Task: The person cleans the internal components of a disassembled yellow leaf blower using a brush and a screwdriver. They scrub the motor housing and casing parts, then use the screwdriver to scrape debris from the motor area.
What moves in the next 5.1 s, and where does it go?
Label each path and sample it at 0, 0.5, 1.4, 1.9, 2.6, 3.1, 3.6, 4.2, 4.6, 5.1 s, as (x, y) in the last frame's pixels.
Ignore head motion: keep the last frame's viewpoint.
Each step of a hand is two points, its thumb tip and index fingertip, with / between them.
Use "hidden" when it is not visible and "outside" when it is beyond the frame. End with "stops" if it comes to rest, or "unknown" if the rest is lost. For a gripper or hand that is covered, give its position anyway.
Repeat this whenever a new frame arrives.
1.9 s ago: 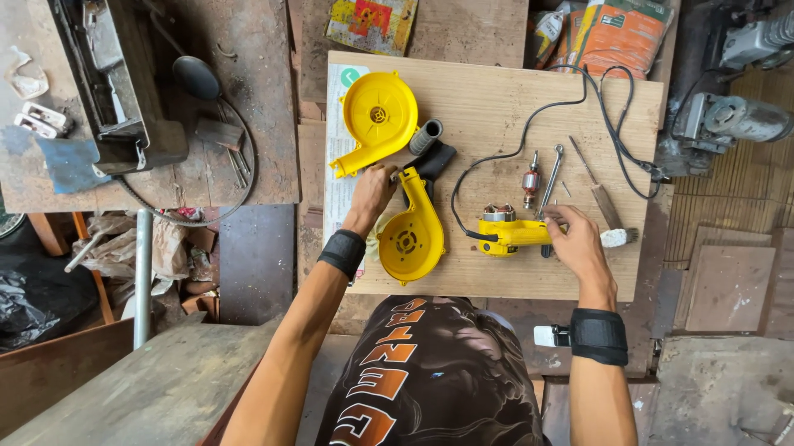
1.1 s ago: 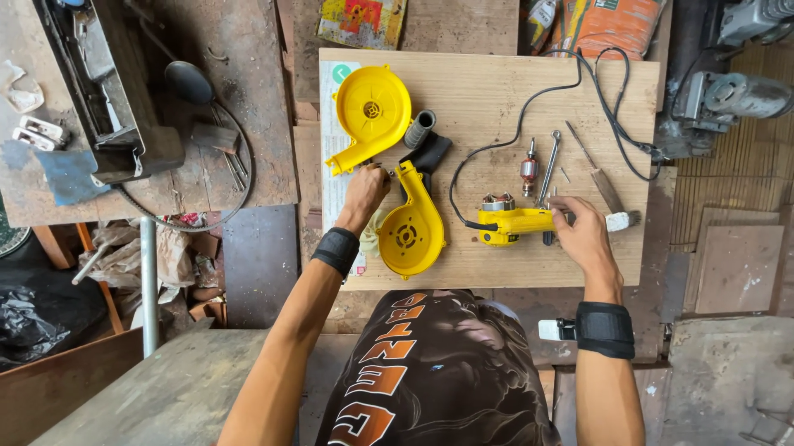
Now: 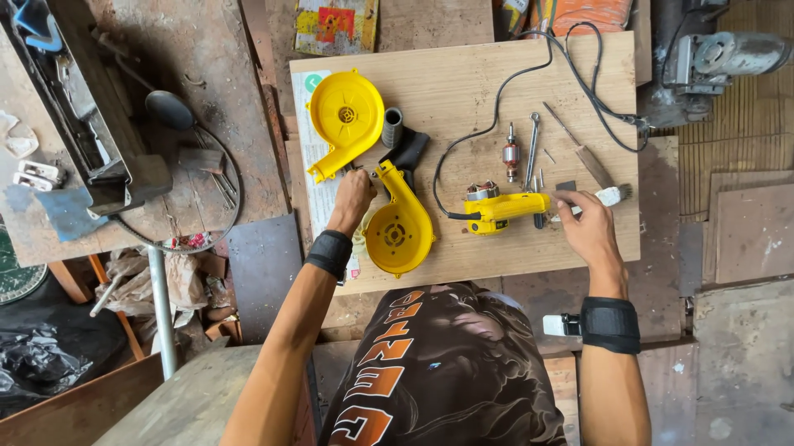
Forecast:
yellow blower motor housing with handle: (500, 208) (500, 208) (500, 208) (500, 208) (500, 208) (520, 190) (518, 190) (525, 195) stops
left hand: (371, 187)/(365, 187) (357, 185)/(357, 188) (417, 195)/(421, 194) (551, 209)/(550, 206) (513, 219)/(512, 208) (546, 199)/(545, 172) (547, 202)/(547, 177) (553, 204)/(548, 180) stops
right hand: (559, 203)/(557, 192) (518, 191)/(518, 181) (422, 208)/(412, 186) (589, 196)/(585, 180) (589, 207)/(587, 195) (553, 207)/(550, 201) stops

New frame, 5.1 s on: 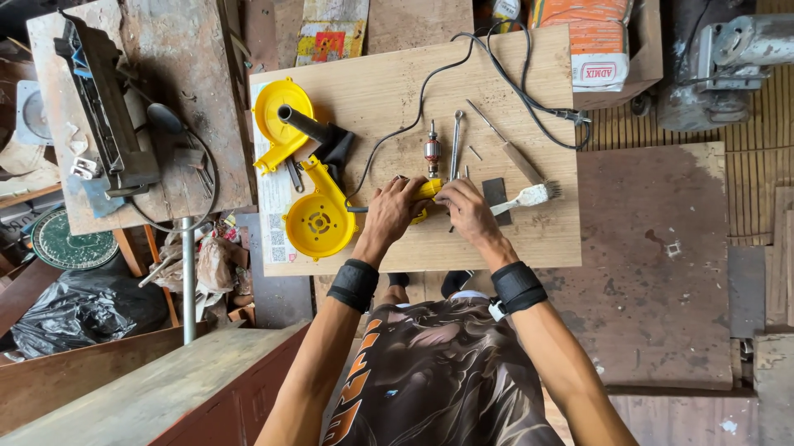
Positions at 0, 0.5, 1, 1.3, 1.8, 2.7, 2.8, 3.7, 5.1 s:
yellow blower motor housing with handle: (416, 196) (417, 196) (421, 200) (419, 203) (411, 206) (389, 198) (385, 192) (392, 200) (397, 205)
left hand: (429, 201)/(422, 177) (430, 200)/(422, 176) (430, 196)/(419, 174) (421, 191)/(411, 174) (393, 178)/(396, 178) (373, 177)/(379, 173) (378, 186)/(378, 172) (401, 228)/(404, 199) (372, 185)/(385, 191)
right hand: (441, 202)/(439, 198) (439, 199)/(441, 192) (437, 194)/(440, 189) (429, 189)/(430, 183) (437, 180)/(440, 175) (428, 191)/(431, 185) (435, 194)/(437, 186) (452, 205)/(457, 198) (420, 184)/(428, 180)

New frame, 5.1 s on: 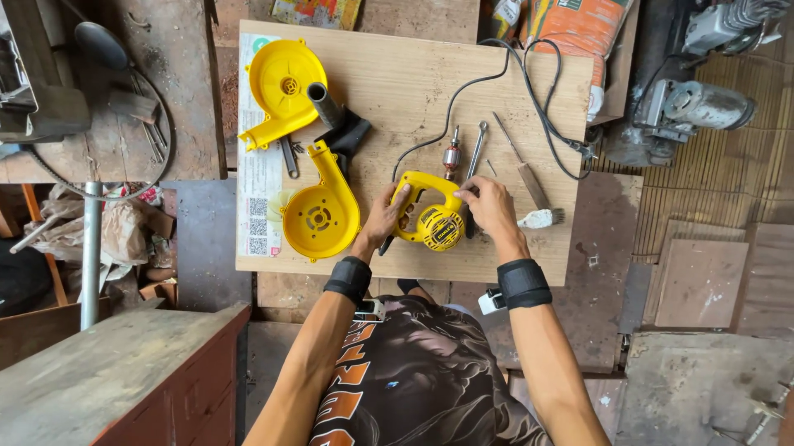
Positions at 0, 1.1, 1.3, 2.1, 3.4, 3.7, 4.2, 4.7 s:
right hand: (458, 195)/(464, 191) (472, 233)/(472, 218) (472, 235)/(470, 216) (440, 177)/(439, 167) (413, 177)/(414, 174) (410, 177)/(417, 173) (414, 181)/(416, 174) (416, 180)/(417, 174)

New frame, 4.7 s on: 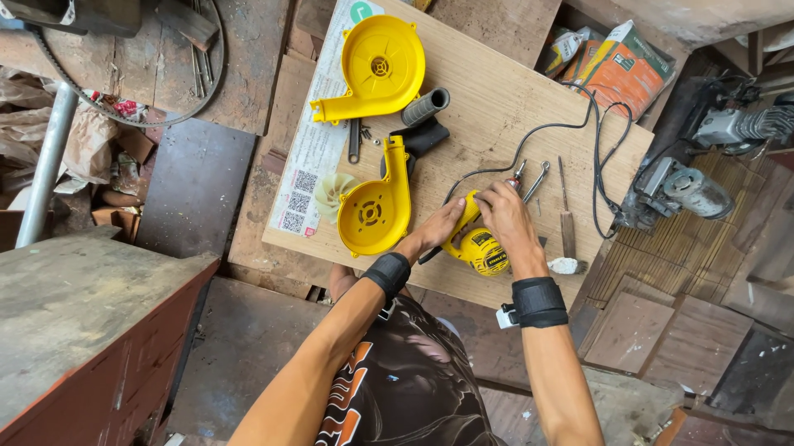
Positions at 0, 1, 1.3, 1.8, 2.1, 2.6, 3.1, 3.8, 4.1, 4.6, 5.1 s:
wooden-handled screwdriver: (566, 212) (566, 212) (566, 212) (566, 212) (566, 212) (566, 212) (555, 213) (620, 235) (594, 243) (571, 237) (557, 235)
left hand: (463, 201)/(466, 198) (460, 202)/(463, 202) (460, 202)/(463, 201) (466, 200)/(468, 202) (470, 199)/(471, 207) (474, 202)/(474, 206) (471, 198)/(466, 216) (475, 208)/(469, 220) (477, 211)/(468, 219) stops
right hand: (480, 200)/(480, 194) (473, 201)/(484, 191) (479, 197)/(487, 191) (520, 232)/(521, 221) (524, 230)/(526, 223) (523, 233)/(526, 225) (557, 245)/(569, 233) (645, 259)/(669, 251) (622, 263)/(654, 255) (600, 253)/(631, 243) (580, 250)/(606, 237)

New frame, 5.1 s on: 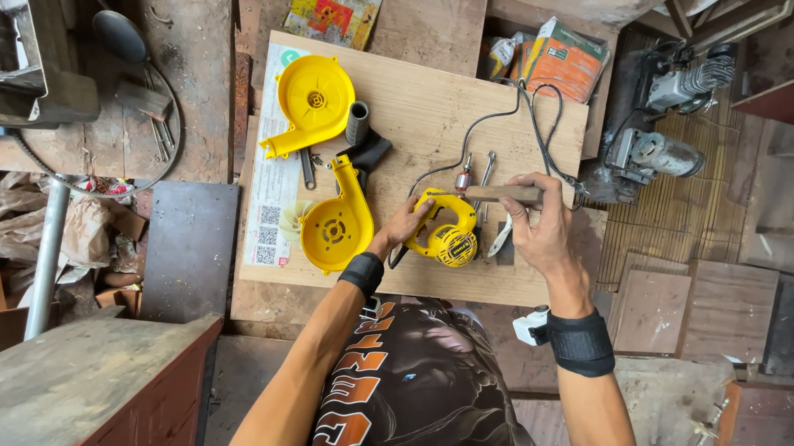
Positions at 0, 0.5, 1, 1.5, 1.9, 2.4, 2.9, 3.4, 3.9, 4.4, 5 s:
right hand: (504, 199)/(523, 182) (504, 201)/(523, 183) (503, 201)/(523, 184) (501, 198)/(520, 183) (505, 197)/(526, 183) (508, 198)/(525, 182) (505, 200)/(524, 184) (502, 201)/(521, 185) (503, 195)/(522, 180) (493, 189)/(514, 177) (479, 188)/(489, 179)

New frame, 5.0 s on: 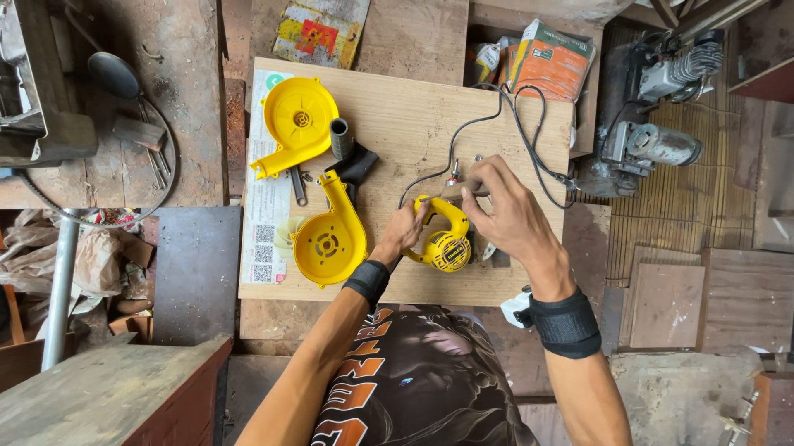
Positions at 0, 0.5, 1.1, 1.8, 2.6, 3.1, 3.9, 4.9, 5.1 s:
wooden-handled screwdriver: (459, 191) (457, 192) (453, 195) (454, 196) (451, 198) (450, 207) (454, 201) (496, 230) (498, 238)
left hand: (427, 201)/(417, 211) (418, 214)/(423, 201) (424, 201)/(415, 208) (422, 205)/(415, 207) (438, 217)/(418, 209) (439, 218)/(417, 210) (439, 219)/(419, 209) (433, 209)/(416, 192) (437, 205)/(420, 188)
right hand: (463, 192)/(472, 182) (462, 194)/(473, 184) (464, 206)/(465, 187) (461, 201)/(470, 178) (454, 198)/(456, 168) (472, 217)/(462, 199) (464, 210)/(485, 177) (533, 257)/(543, 242) (524, 274)/(528, 248)

